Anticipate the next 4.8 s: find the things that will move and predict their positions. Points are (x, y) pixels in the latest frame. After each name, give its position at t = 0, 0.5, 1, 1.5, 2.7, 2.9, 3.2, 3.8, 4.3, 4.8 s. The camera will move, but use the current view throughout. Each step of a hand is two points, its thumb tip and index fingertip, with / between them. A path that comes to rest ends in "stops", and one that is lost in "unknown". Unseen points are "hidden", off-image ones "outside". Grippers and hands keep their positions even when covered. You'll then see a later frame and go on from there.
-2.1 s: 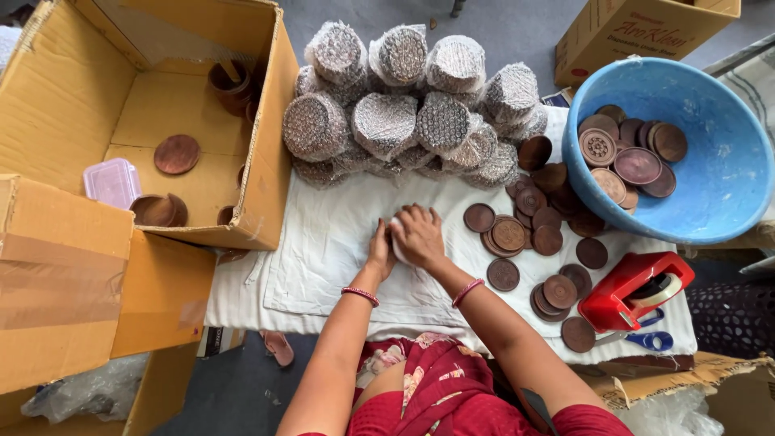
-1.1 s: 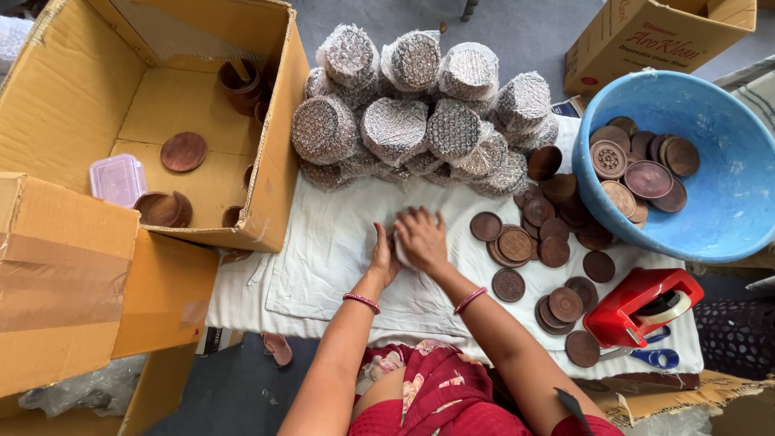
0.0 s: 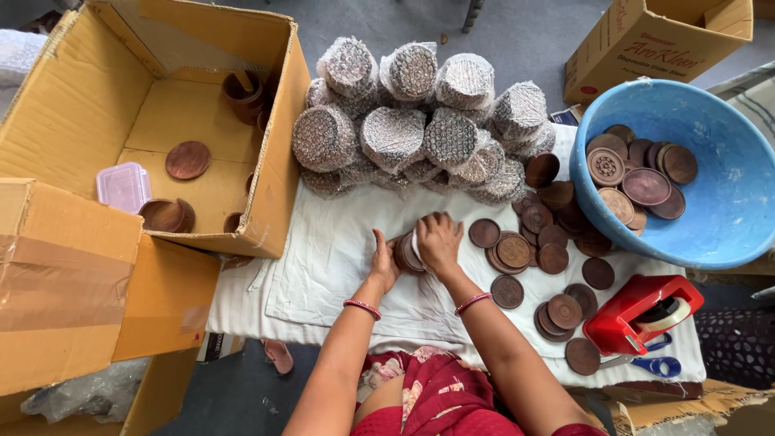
left hand: (373, 229)/(408, 233) (370, 230)/(403, 235) (372, 230)/(404, 233) (373, 228)/(402, 234) (375, 228)/(404, 234) (375, 229)/(396, 230) (374, 230)/(406, 232) (373, 230)/(405, 234) (372, 230)/(408, 231) (404, 242)/(404, 231)
right hand: (415, 222)/(421, 218) (410, 224)/(415, 212) (411, 223)/(417, 209) (410, 223)/(414, 208) (417, 220)/(429, 205) (388, 237)/(399, 215) (406, 229)/(414, 213) (415, 224)/(421, 209) (405, 227)/(410, 223) (413, 233)/(417, 225)

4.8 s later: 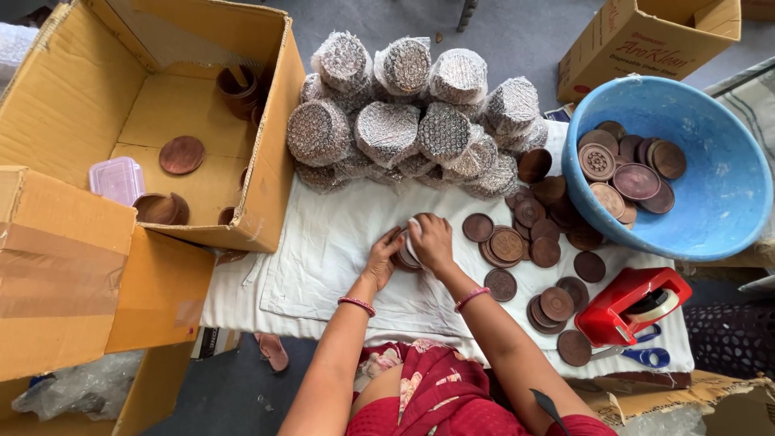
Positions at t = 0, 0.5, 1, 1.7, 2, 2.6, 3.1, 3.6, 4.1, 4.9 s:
small white wiping rag: (413, 236) (419, 241) (406, 244) (389, 248) (418, 242) (408, 240) (411, 263) (400, 241) (402, 253) (407, 251)
left hand: (401, 235)/(401, 226) (404, 239)/(403, 227) (357, 225)/(403, 225) (373, 225)/(400, 226) (399, 234)/(401, 226) (391, 230)/(405, 232) (366, 226)/(407, 231) (368, 226)/(401, 227) (391, 229)/(404, 230) (371, 227)/(407, 230)
right hand: (410, 226)/(414, 219) (419, 228)/(426, 215) (402, 274)/(393, 259) (383, 238)/(388, 234) (418, 223)/(421, 222) (407, 225)/(411, 219) (412, 290)/(399, 272) (396, 234)/(398, 229) (398, 272)/(401, 245) (403, 272)/(405, 245)

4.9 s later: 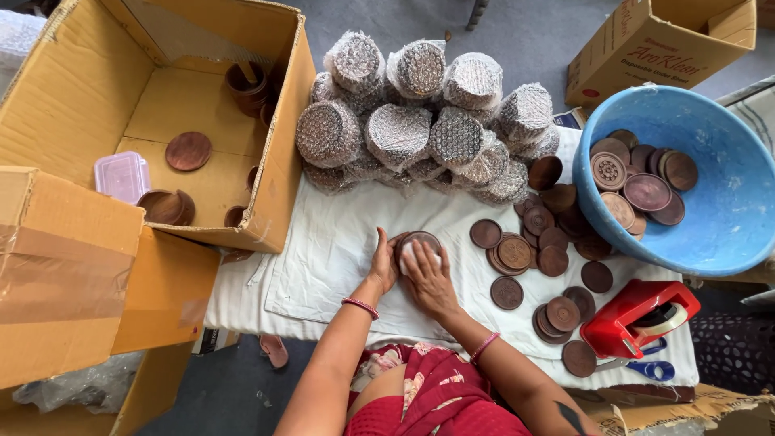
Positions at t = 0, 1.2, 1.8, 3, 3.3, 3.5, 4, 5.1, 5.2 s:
round dark wooden coaster holder: (417, 249) (411, 252) (404, 255) (417, 251) (414, 258) (403, 257) (414, 254) (406, 257) (405, 260)
small white wiping rag: (412, 253) (423, 230) (408, 236) (436, 259) (430, 248) (403, 239) hidden (405, 242) (394, 252)
left hand: (376, 227)/(411, 232) (384, 225)/(410, 233) (378, 225)/(412, 230) (410, 238)/(408, 230) (413, 243)/(414, 237) (378, 228)/(409, 236) (370, 226)/(411, 232) (381, 229)/(410, 234) (373, 230)/(409, 232)
right hand: (406, 274)/(410, 248) (419, 229)/(420, 222) (406, 235)/(412, 225) (430, 270)/(445, 248) (430, 242)/(439, 227) (402, 241)/(407, 232) (393, 256)/(395, 253) (406, 244)/(412, 232) (398, 260)/(399, 241)

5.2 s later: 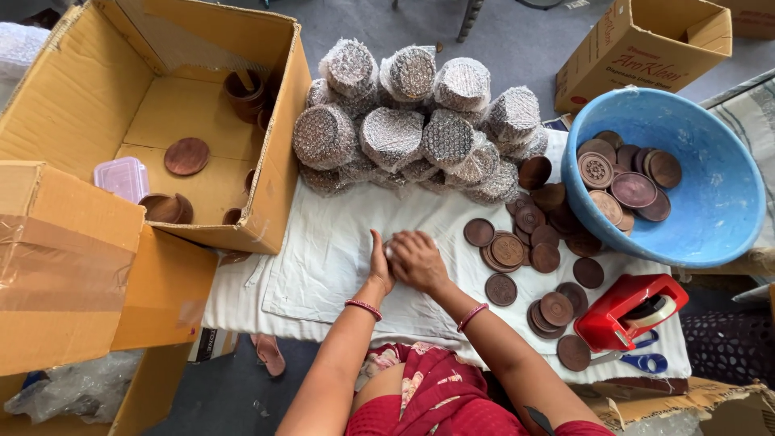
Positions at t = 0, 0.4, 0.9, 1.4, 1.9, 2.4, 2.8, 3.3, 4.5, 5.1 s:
round dark wooden coaster holder: (401, 259) (415, 251) (424, 249) (419, 255) (422, 241) (410, 259) (408, 244) (406, 254) stops
small white wiping rag: (390, 251) (412, 271) (427, 222) (444, 267) (424, 256) (422, 264) (406, 238) (409, 251) (404, 246) (405, 259)
left hand: (369, 230)/(404, 232) (380, 229)/(407, 236) (404, 220)/(437, 217) (397, 231)/(414, 232) (397, 244)/(424, 242) (403, 241)/(415, 238) (387, 232)/(412, 235) (388, 235)/(411, 239) (392, 235)/(413, 240) (394, 239)/(411, 244)
right hand: (394, 258)/(395, 240) (418, 297)/(404, 278) (422, 238)/(422, 221) (449, 232)/(424, 239) (413, 249)/(427, 245) (428, 241)/(429, 239) (388, 259)/(396, 245) (408, 282)/(406, 254) (411, 266)/(403, 262) (408, 263)/(401, 252)

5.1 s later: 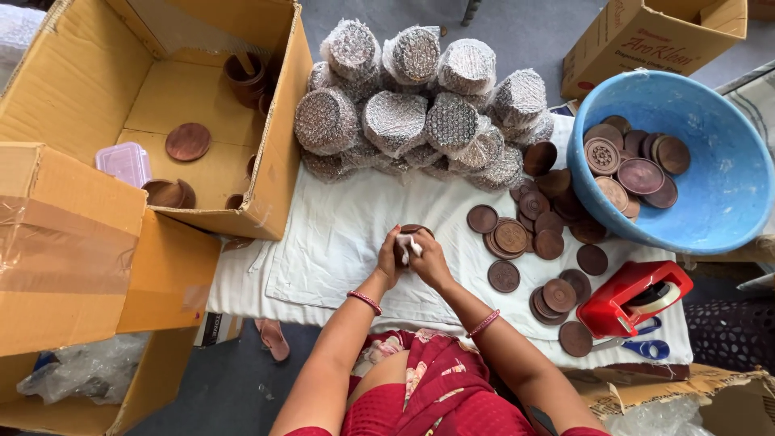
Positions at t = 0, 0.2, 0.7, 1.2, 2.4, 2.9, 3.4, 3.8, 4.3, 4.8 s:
small white wiping rag: (408, 246) (412, 265) (410, 239) (418, 247) (408, 264) (416, 252) (420, 245) (421, 252) (413, 257) (406, 261)
right hand: (412, 250)/(404, 239) (416, 271)/(407, 265) (420, 254)/(415, 244) (424, 237)/(419, 239) (405, 264)/(411, 260) (404, 275)/(414, 266) (400, 270)/(421, 248) (406, 274)/(410, 261) (397, 273)/(405, 256) (417, 266)/(408, 257)

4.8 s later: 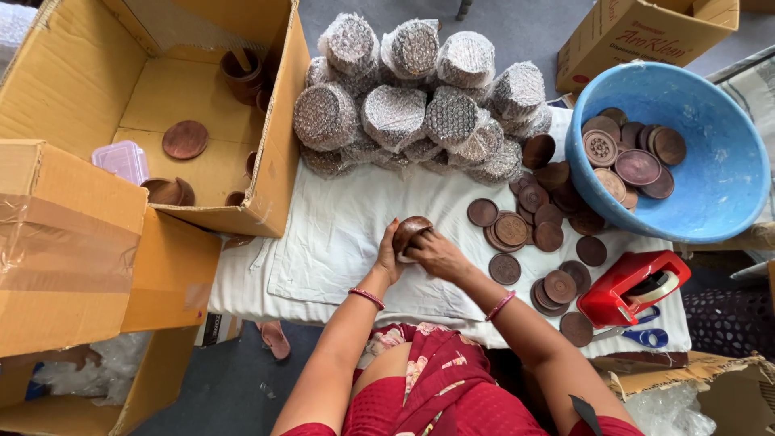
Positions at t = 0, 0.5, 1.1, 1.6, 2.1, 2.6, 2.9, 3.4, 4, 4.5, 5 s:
round dark wooden coaster holder: (412, 236) (414, 237) (411, 234) (416, 234) (414, 234) (412, 234) (412, 235) (416, 234) (419, 241) (424, 242) (428, 247)
small white wiping rag: (406, 257) (413, 247) (414, 242) (411, 252) (405, 242) (410, 234) (410, 252) (421, 235) (432, 217) (441, 234) (441, 238)
left hand: (394, 221)/(418, 223) (393, 219)/(418, 223) (392, 216)/(418, 221) (395, 216)/(421, 224) (390, 220)/(418, 224) (391, 220)/(416, 223) (390, 220)/(417, 224) (399, 217)/(416, 222) (404, 220)/(421, 227) (412, 223)/(423, 231) (420, 232)/(428, 234)
right hand: (417, 261)/(407, 252) (416, 255)/(413, 247) (416, 250)/(419, 230) (411, 263)/(412, 245) (396, 256)/(405, 241) (413, 248)/(410, 232) (418, 266)/(414, 260) (429, 242)/(428, 238) (440, 234)/(435, 222) (437, 240)/(436, 227) (440, 242)/(440, 232)

